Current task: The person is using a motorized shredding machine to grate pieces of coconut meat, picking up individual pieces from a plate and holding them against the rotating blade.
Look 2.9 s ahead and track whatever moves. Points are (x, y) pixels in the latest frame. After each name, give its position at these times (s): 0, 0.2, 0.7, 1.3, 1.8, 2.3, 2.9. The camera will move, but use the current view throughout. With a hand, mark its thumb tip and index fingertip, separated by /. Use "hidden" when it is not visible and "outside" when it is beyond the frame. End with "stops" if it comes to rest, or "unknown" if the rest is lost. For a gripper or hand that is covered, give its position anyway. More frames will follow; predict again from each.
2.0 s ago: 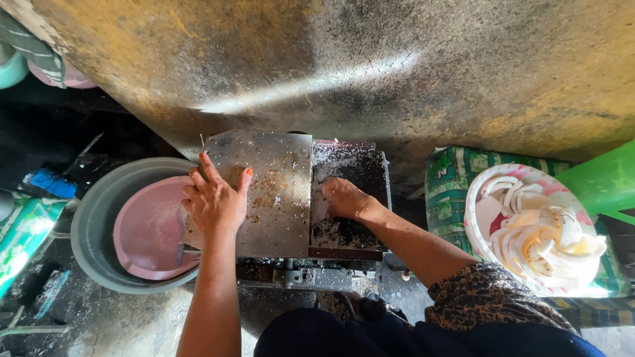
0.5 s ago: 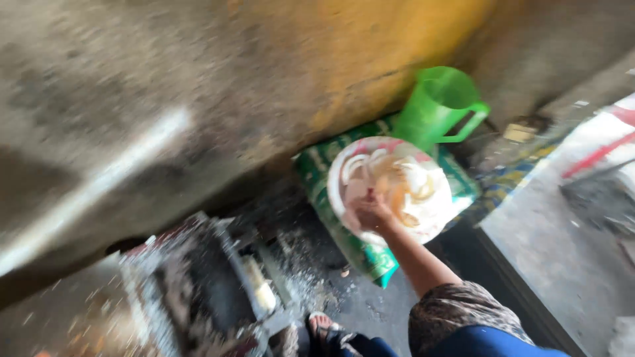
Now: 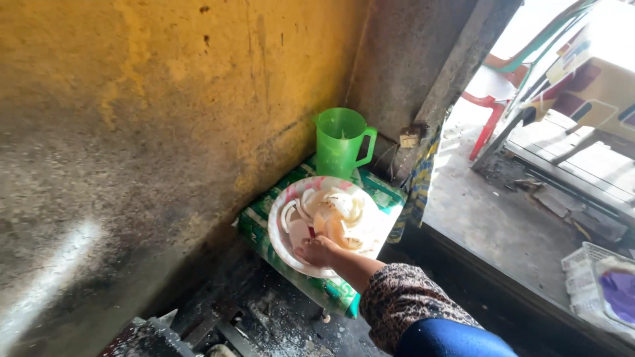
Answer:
white coconut piece: (299, 233) (295, 242) (264, 232) outside outside outside outside
right hand: (303, 254)/(301, 252) (302, 250)/(301, 254) (293, 233)/(277, 227) outside outside outside outside

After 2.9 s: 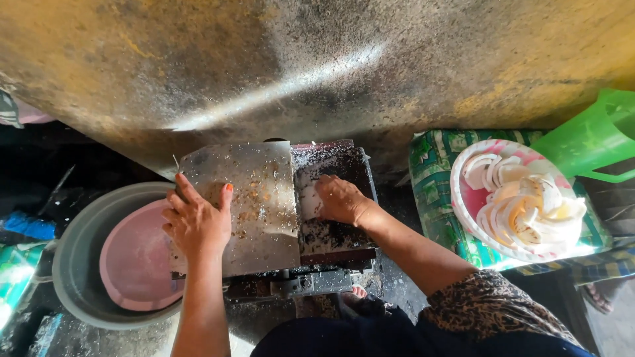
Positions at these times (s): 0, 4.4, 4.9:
white coconut piece: hidden (476, 174) (495, 174)
right hand: (315, 213)/(320, 195) (491, 170)/(492, 157) (505, 165)/(513, 148)

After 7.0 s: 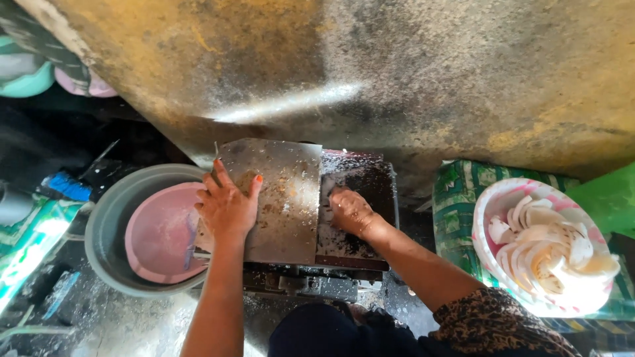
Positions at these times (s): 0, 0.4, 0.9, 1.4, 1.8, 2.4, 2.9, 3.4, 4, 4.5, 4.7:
white coconut piece: (499, 230) (499, 230) (499, 230) (501, 211) (502, 188) (333, 194) (344, 212) (332, 207) (334, 212) (332, 215) (331, 217)
right hand: (333, 204)/(339, 199) (348, 205)/(354, 201) (320, 209)/(323, 206) (492, 224)/(494, 208) (515, 202)/(517, 173) (331, 208)/(330, 177) (348, 224)/(348, 194) (330, 209)/(336, 207) (345, 230)/(354, 219) (337, 206)/(341, 210) (335, 207)/(339, 212)

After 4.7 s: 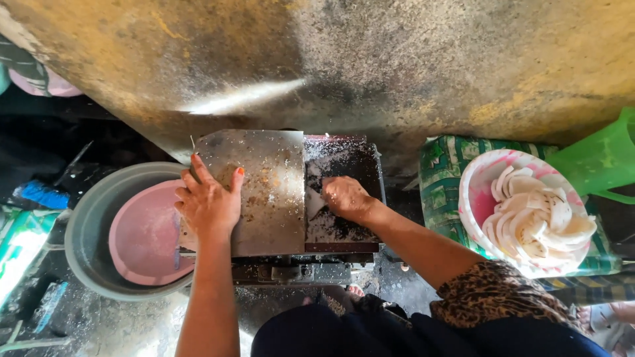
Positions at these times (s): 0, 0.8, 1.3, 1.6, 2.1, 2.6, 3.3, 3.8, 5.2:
white coconut piece: (502, 183) (502, 183) (514, 175) (523, 168) (542, 153) (310, 174) (318, 189) (334, 198) (316, 198)
right hand: (320, 191)/(324, 196) (336, 182)/(339, 194) (487, 169)/(486, 171) (525, 173)/(528, 169) (557, 180)/(559, 174) (324, 177)/(313, 172) (325, 202)/(320, 177) (322, 207)/(329, 184) (320, 208)/(323, 198)

